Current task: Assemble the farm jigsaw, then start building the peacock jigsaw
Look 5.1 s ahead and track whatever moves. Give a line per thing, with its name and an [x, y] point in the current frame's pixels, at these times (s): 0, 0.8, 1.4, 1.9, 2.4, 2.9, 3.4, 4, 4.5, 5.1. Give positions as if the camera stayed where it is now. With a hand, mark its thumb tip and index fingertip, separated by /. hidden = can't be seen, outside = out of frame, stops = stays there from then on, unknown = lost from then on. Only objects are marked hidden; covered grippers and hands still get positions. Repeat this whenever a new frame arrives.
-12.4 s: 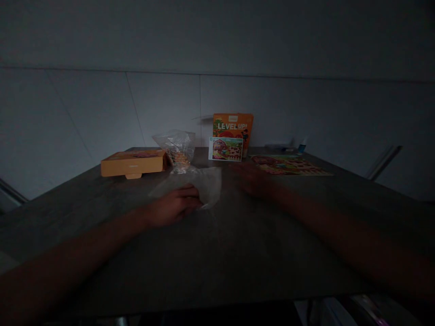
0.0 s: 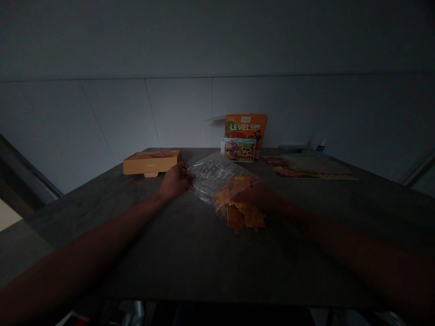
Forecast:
crinkled clear plastic bag: [216, 177] [200, 146] [237, 152] [304, 156] [301, 157] [305, 157] stops
pile of orange-backed jigsaw pieces: hidden [239, 209] [239, 211] [242, 212] [243, 212] [244, 213] [232, 205] [229, 199] stops
left hand: [194, 177]/[191, 174] [179, 163]/[173, 162] [217, 183]/[206, 168] [218, 226]/[233, 194] [218, 229]/[234, 198] [229, 251]/[246, 208] [221, 228]/[236, 195] [218, 218]/[228, 189] [221, 216]/[226, 192] [223, 210]/[224, 196]

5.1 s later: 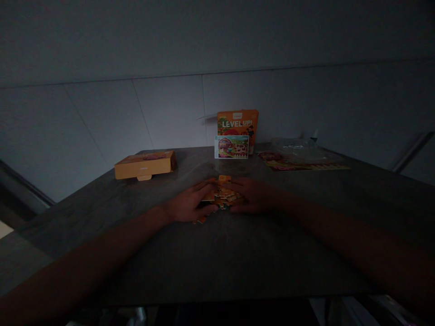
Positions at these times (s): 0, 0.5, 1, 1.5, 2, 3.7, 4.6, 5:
left hand: [218, 208]/[219, 194] [220, 211]/[220, 189] [213, 209]/[218, 190] [215, 195]/[216, 185] [214, 201]/[217, 188] [194, 179]/[190, 179] [222, 212]/[222, 187] [220, 210]/[220, 187]
right hand: [231, 213]/[220, 186] [225, 209]/[216, 184] [227, 205]/[215, 185] [228, 194]/[221, 182] [228, 197]/[219, 184] [253, 179]/[258, 177] [226, 193]/[219, 186] [225, 191]/[221, 187]

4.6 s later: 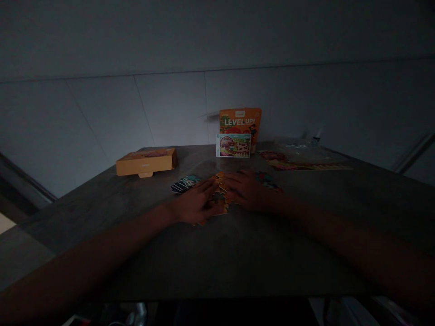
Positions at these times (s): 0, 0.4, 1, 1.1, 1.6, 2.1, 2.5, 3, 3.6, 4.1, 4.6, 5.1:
pile of orange-backed jigsaw pieces: [217, 196] [218, 195] [217, 196] [217, 196] [215, 203] [214, 212] [217, 208] [219, 202] [220, 203] [220, 204] [215, 200] [217, 201]
left hand: [224, 210]/[224, 185] [222, 208]/[222, 186] [223, 195]/[221, 178] [224, 194]/[222, 178] [221, 197]/[222, 185] [203, 247]/[219, 192] [218, 228]/[225, 194] [217, 213]/[224, 196] [219, 209]/[224, 200] [217, 204]/[224, 199] [211, 189]/[212, 189] [208, 188]/[209, 188]
right hand: [228, 191]/[220, 184] [226, 189]/[222, 185] [226, 189]/[224, 178] [225, 191]/[223, 180] [227, 203]/[221, 192] [223, 233]/[214, 194] [221, 227]/[213, 193] [224, 213]/[217, 199] [227, 198]/[226, 202] [227, 199]/[223, 199] [229, 202]/[229, 206] [230, 192]/[228, 197]

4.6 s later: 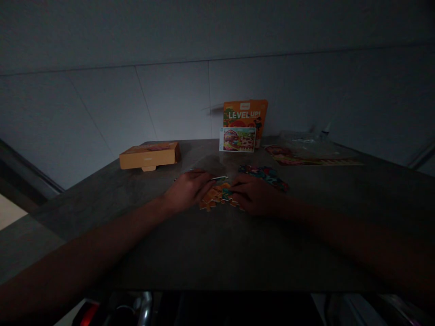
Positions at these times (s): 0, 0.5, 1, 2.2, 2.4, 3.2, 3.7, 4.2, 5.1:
left hand: [214, 183]/[216, 183] [211, 182]/[213, 182] [209, 181]/[214, 177] [219, 209]/[227, 190] [222, 210]/[227, 192] [223, 212]/[228, 196] [219, 203]/[227, 195] [222, 206]/[226, 194] [222, 206]/[227, 194]
right hand: [233, 196]/[232, 200] [234, 186]/[232, 191] [238, 175]/[241, 185] [231, 205]/[222, 192] [229, 199]/[223, 193] [225, 198]/[224, 191] [226, 204]/[223, 192] [227, 206]/[223, 194] [239, 205]/[222, 197]

